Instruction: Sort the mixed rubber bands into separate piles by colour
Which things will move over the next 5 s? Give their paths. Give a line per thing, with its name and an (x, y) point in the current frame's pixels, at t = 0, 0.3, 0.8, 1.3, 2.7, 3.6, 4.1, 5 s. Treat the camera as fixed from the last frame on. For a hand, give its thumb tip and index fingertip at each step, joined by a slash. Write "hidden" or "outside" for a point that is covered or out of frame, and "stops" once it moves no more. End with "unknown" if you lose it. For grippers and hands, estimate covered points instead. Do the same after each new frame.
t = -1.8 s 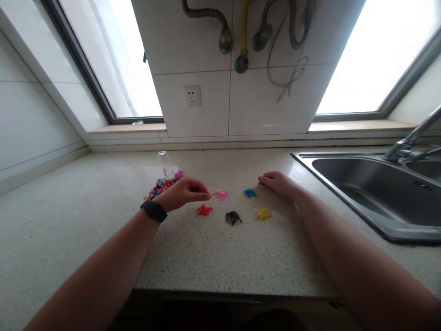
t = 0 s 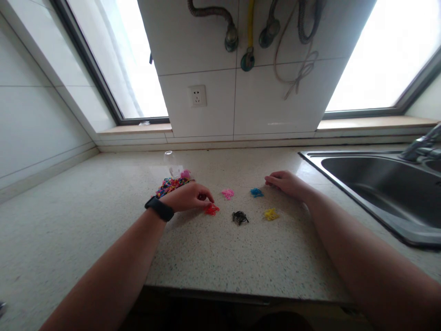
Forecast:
left hand: (212, 205)/(214, 205) (210, 193)/(212, 195) (184, 166)/(188, 168) (184, 167)/(188, 170) stops
right hand: (264, 178)/(267, 186) (264, 178)/(267, 186) (264, 178)/(267, 186) (264, 178)/(267, 186) (242, 177)/(242, 180) (196, 191)/(193, 191) (198, 192)/(193, 192) (244, 176)/(245, 175)

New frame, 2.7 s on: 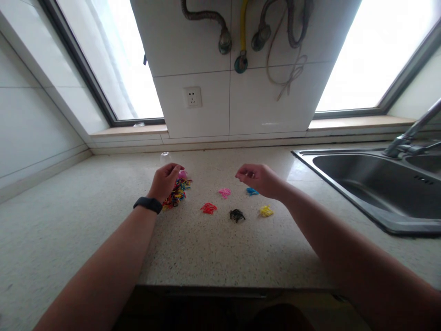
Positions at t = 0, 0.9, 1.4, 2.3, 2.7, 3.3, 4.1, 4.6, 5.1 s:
blue rubber band: hidden hidden hidden (237, 173) (258, 172) (254, 179) (253, 180) (253, 181) (254, 188)
left hand: (179, 168)/(184, 170) (179, 168)/(184, 170) (180, 168)/(184, 170) (183, 169)/(186, 172) (185, 171)/(187, 174) (186, 172)/(188, 175) stops
right hand: (238, 176)/(237, 179) (193, 191)/(191, 191) (195, 192)/(190, 193) (240, 175)/(241, 174) (259, 174)/(259, 172) (256, 181)/(256, 177) (256, 181)/(256, 179) (256, 182)/(256, 179) (257, 190)/(256, 188)

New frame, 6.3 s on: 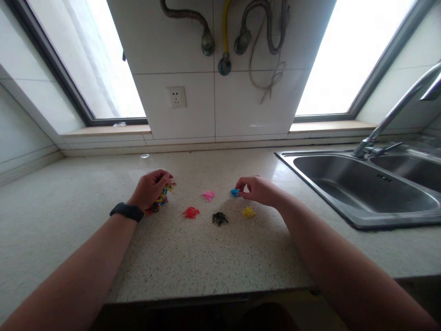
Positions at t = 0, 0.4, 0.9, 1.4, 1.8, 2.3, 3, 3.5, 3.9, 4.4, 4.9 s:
yellow rubber band: hidden hidden hidden hidden (173, 191) (173, 191) (174, 187) (172, 185) (171, 184) (172, 184) (176, 182)
left hand: (171, 176)/(172, 179) (171, 176)/(173, 179) (171, 176)/(172, 179) (169, 177)/(171, 179) (170, 192)/(176, 189) (173, 190)/(174, 188) (174, 184)/(176, 183) (171, 181)/(172, 180) (169, 181)/(170, 180) (171, 179)/(171, 178) (177, 181)/(178, 178)
right hand: (239, 194)/(237, 191) (241, 191)/(239, 191) (244, 183)/(243, 184) stops

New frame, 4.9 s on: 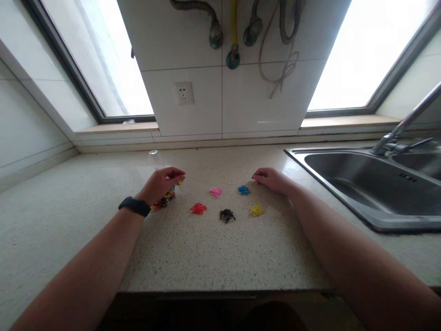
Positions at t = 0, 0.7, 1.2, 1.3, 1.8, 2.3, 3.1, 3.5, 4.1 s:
yellow rubber band: (183, 178) (209, 185) (213, 189) (214, 190) (220, 197) (220, 197) (218, 191) (218, 193) (219, 195)
left hand: (184, 177)/(185, 175) (208, 186)/(211, 178) (213, 190)/(214, 181) (214, 191)/(215, 182) (220, 199)/(219, 190) (219, 200)/(219, 191) (217, 193)/(224, 188) (217, 194)/(220, 193) (218, 197)/(221, 195)

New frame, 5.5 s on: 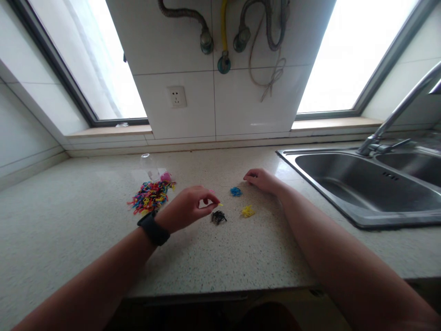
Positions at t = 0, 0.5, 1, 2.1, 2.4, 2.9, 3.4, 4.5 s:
yellow rubber band: (220, 204) (247, 207) hidden hidden hidden hidden hidden hidden
left hand: (216, 207)/(218, 205) (245, 204)/(246, 207) (227, 200)/(233, 201) (152, 173)/(155, 171) (154, 173)/(158, 172) (154, 172)/(158, 171) (156, 173)/(159, 171) (160, 174)/(162, 174)
right hand: (245, 178)/(245, 181) (245, 178)/(244, 181) (245, 178)/(245, 181) (247, 180)/(246, 182) (246, 180)/(245, 181) (212, 179)/(210, 178) (182, 193)/(171, 188) (184, 190)/(177, 192)

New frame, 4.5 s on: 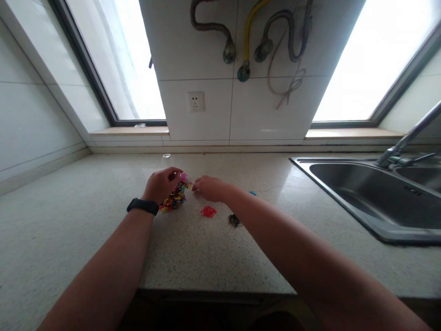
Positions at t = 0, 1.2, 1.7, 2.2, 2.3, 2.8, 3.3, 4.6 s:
yellow rubber band: (191, 187) (214, 183) (253, 186) (255, 189) (256, 189) (257, 191) (267, 210) hidden
right hand: (201, 191)/(194, 193) (216, 185)/(215, 185) (253, 187)/(254, 185) (255, 190)/(256, 189) (256, 190)/(257, 188) (258, 192)/(259, 190) (270, 211)/(268, 210) (263, 184)/(265, 190)

